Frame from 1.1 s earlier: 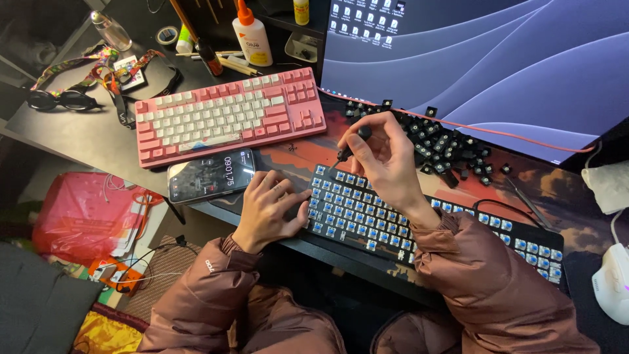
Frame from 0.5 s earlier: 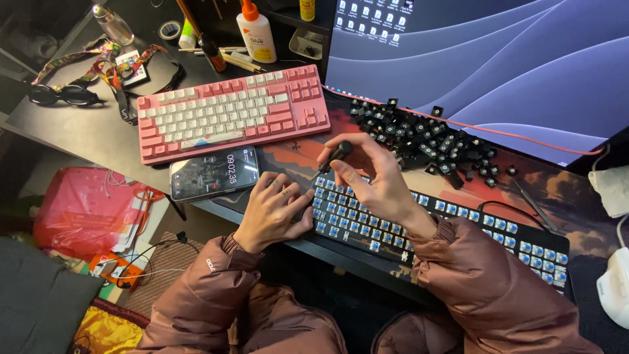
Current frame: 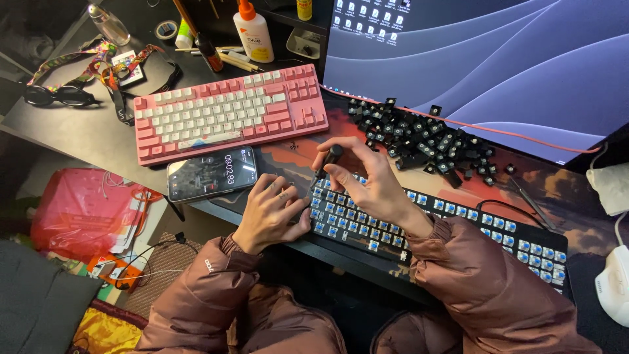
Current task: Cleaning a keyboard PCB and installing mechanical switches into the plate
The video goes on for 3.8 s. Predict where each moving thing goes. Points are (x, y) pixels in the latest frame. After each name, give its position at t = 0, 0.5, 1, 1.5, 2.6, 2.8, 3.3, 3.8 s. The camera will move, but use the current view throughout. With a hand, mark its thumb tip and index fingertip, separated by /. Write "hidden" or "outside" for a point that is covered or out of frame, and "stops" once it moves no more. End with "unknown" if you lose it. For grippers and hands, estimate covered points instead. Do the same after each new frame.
small black-handled screwdriver: (325, 165) (325, 166) (324, 168) (315, 177) (317, 174) (311, 177) (316, 179) (317, 181)
left hand: (311, 207)/(305, 204) (304, 189)/(303, 194) (302, 182)/(291, 193) (325, 203)/(305, 179) (322, 180)/(311, 171) (315, 181)/(313, 174) (327, 188)/(317, 167) (331, 196)/(316, 173)
right hand: (325, 166)/(316, 147) (323, 166)/(313, 147) (323, 168)/(313, 150) (308, 185)/(300, 163) (304, 184)/(306, 162) (316, 173)/(303, 160) (312, 185)/(312, 174) (311, 193)/(318, 170)

